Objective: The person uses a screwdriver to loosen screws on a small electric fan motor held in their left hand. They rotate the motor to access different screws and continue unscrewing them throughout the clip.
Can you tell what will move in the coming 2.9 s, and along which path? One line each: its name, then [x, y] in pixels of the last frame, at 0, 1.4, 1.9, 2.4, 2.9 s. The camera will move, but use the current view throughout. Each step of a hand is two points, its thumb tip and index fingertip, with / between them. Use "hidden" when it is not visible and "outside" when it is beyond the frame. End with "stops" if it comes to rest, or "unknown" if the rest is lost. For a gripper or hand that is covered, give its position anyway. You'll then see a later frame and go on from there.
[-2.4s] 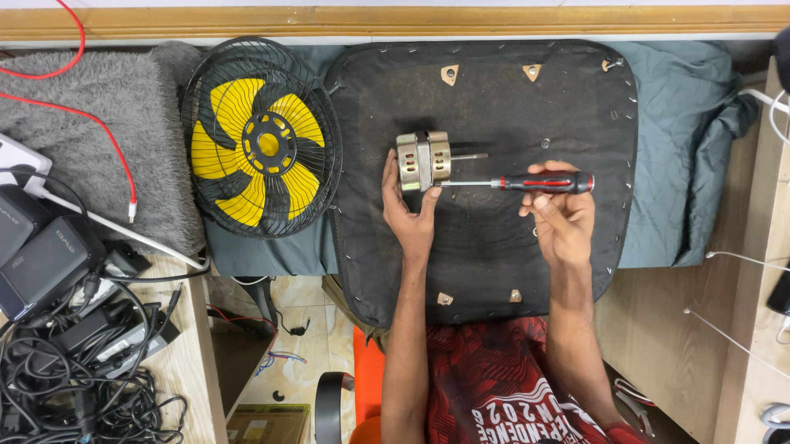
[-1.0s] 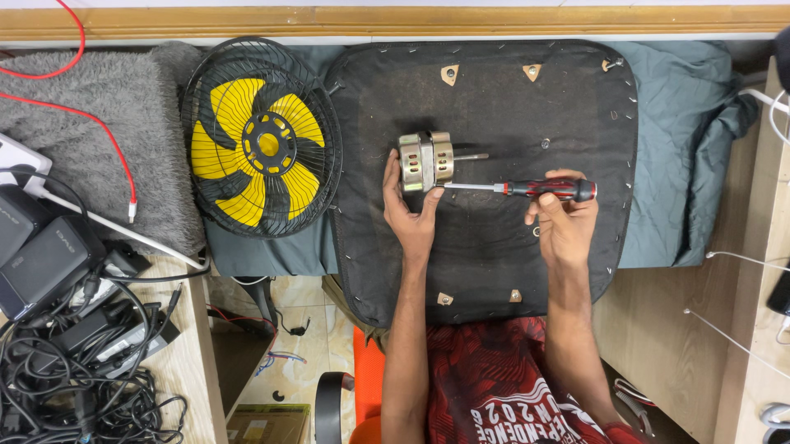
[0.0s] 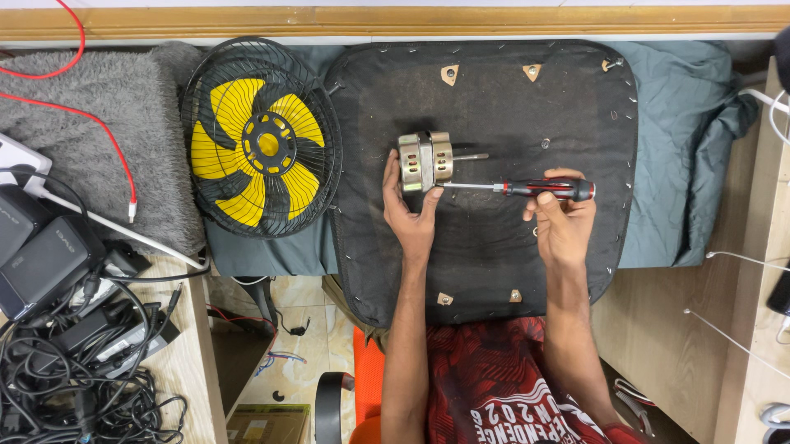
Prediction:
left hand: [439, 187]/[398, 162] [437, 182]/[398, 161] [470, 194]/[400, 161] [454, 181]/[401, 160] [454, 182]/[402, 160]
right hand: [539, 192]/[550, 169] [558, 189]/[552, 168] [544, 194]/[558, 163] [541, 192]/[554, 168] [539, 174]/[555, 158]

